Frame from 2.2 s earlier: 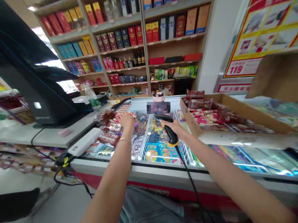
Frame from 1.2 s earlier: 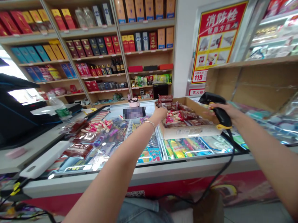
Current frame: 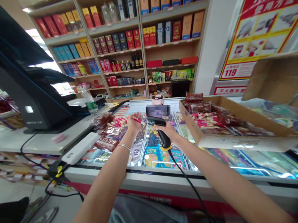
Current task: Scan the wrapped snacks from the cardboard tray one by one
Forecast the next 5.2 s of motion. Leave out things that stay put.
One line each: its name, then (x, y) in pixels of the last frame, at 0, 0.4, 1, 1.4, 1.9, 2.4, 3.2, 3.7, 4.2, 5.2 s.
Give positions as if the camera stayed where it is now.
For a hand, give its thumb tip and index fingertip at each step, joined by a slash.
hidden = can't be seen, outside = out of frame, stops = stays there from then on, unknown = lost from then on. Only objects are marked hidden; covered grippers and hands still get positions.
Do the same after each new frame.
black and yellow barcode scanner: (162, 133) (164, 132) (164, 131) (164, 132) (172, 119) (175, 115) (202, 99) outside (295, 114) (172, 126)
pink-tipped snack stick: (136, 120) (132, 113) (122, 115) hidden hidden hidden hidden hidden hidden hidden
dark red snack packet: hidden hidden hidden hidden hidden hidden hidden hidden (193, 101) (136, 112)
left hand: (135, 115)/(135, 115) (131, 111)/(131, 111) (124, 110)/(124, 110) (119, 117)/(106, 114) (139, 116)/(141, 112) (150, 121)/(148, 118) (144, 116)/(138, 120) (173, 105)/(172, 102) (196, 110)/(194, 104) (140, 113)/(139, 107)
right hand: (154, 127)/(156, 125) (156, 128)/(158, 126) (155, 127)/(158, 125) (156, 125)/(159, 125) (166, 113)/(167, 113) (170, 109)/(172, 108) (198, 92)/(197, 94) (286, 104)/(286, 107) (279, 107)/(278, 109) (163, 122)/(165, 118)

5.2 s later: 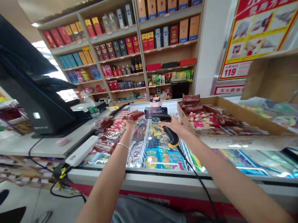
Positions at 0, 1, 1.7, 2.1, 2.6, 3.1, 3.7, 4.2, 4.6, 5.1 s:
black and yellow barcode scanner: (168, 128) (172, 129) (170, 130) (170, 133) (169, 134) (169, 134) (176, 122) (280, 108) (269, 110) (231, 98)
dark red snack packet: (134, 115) (137, 119) (132, 116) (128, 114) (98, 106) (96, 118) stops
right hand: (159, 124)/(161, 120) (162, 126)/(167, 119) (161, 126)/(165, 121) (161, 129)/(164, 126) (161, 129)/(163, 127) (161, 129)/(163, 127) (169, 117)/(173, 111) (265, 101)/(262, 107) (258, 106)/(257, 109) (221, 92)/(220, 93)

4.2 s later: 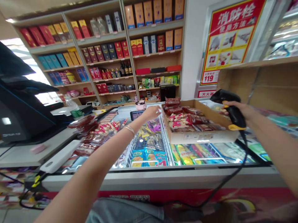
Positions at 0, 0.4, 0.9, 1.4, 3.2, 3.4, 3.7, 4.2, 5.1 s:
black and yellow barcode scanner: (231, 108) (226, 110) (195, 101) (150, 128) (150, 131) (151, 131) (151, 131) (150, 133) (185, 117)
pink-tipped snack stick: hidden hidden (136, 107) (125, 117) (123, 116) (123, 116) (123, 117) (106, 121) hidden
left hand: (161, 113)/(160, 111) (174, 120)/(175, 118) (133, 106)/(135, 108) (121, 118)/(120, 117) (123, 119)/(123, 115) (124, 119)/(124, 114) (123, 119)/(123, 114) (113, 123)/(118, 121) (125, 115)/(126, 111)
right hand: (222, 103)/(221, 107) (218, 107)/(218, 109) (188, 96)/(188, 97) (143, 123)/(146, 120) (142, 127)/(147, 123) unknown

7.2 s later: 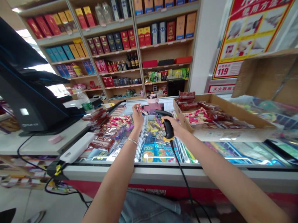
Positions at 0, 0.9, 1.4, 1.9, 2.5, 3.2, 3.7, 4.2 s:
black and yellow barcode scanner: (167, 125) (166, 125) (167, 126) (209, 100) (262, 106) (267, 106) (184, 106) (161, 128)
pink-tipped snack stick: (141, 109) (124, 109) (116, 120) hidden hidden hidden hidden hidden
pink-tipped snack stick: hidden hidden hidden hidden hidden (191, 100) (139, 112) (136, 113)
left hand: (139, 109)/(139, 103) (125, 110)/(124, 105) (123, 116)/(120, 115) (124, 113)/(121, 109) (194, 108)/(190, 107) (190, 101)/(189, 101) (136, 111)/(137, 109) (138, 112)/(139, 111)
right hand: (162, 118)/(163, 121) (161, 119)/(161, 121) (161, 121)/(162, 122) (199, 95)/(200, 96) (252, 101)/(254, 104) (256, 96)/(262, 101) (176, 100)/(178, 101) (155, 125)/(156, 126)

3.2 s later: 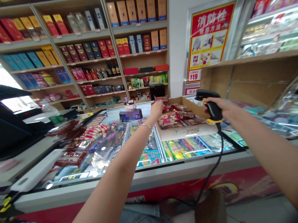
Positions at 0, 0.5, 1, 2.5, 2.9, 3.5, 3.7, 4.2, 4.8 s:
black and yellow barcode scanner: (211, 105) (151, 111) (136, 134) (139, 133) (157, 108) (215, 109) (217, 109) (218, 103) (140, 121)
pink-tipped snack stick: (162, 104) (116, 120) (112, 122) (85, 131) hidden hidden hidden hidden hidden
pink-tipped snack stick: hidden hidden hidden hidden hidden hidden hidden (161, 108) (115, 117)
left hand: (162, 105)/(162, 105) (111, 120)/(113, 118) (114, 120)/(115, 119) (91, 128)/(93, 126) (95, 124)/(96, 121) (165, 113)/(163, 112) (169, 115)/(165, 114) (157, 108)/(156, 107) (112, 117)/(113, 115)
right hand: (204, 98)/(207, 102) (144, 107)/(146, 107) (131, 131)/(132, 132) (132, 130)/(134, 131) (151, 105)/(151, 106) (207, 106)/(207, 108) (209, 105)/(208, 107) (209, 99)/(209, 102) (135, 117)/(137, 118)

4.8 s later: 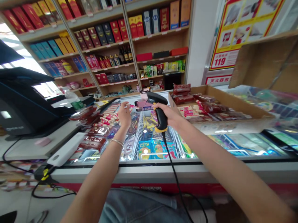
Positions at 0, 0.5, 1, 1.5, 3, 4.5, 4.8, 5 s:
black and yellow barcode scanner: (160, 111) (159, 125) (159, 125) (160, 123) (161, 124) (159, 123) (175, 110) (221, 96)
pink-tipped snack stick: (131, 106) (131, 105) (131, 105) (131, 104) (99, 120) hidden hidden hidden
left hand: (128, 105)/(129, 103) (127, 105)/(128, 102) (127, 105)/(128, 102) (129, 104)/(129, 99) (104, 115)/(99, 116) (129, 105)/(126, 108) unknown
right hand: (154, 107)/(156, 108) (153, 121)/(153, 122) (153, 121)/(154, 122) (154, 119)/(155, 120) (154, 119)/(155, 120) (153, 118)/(154, 119) (167, 104)/(169, 106) (209, 90)/(209, 94)

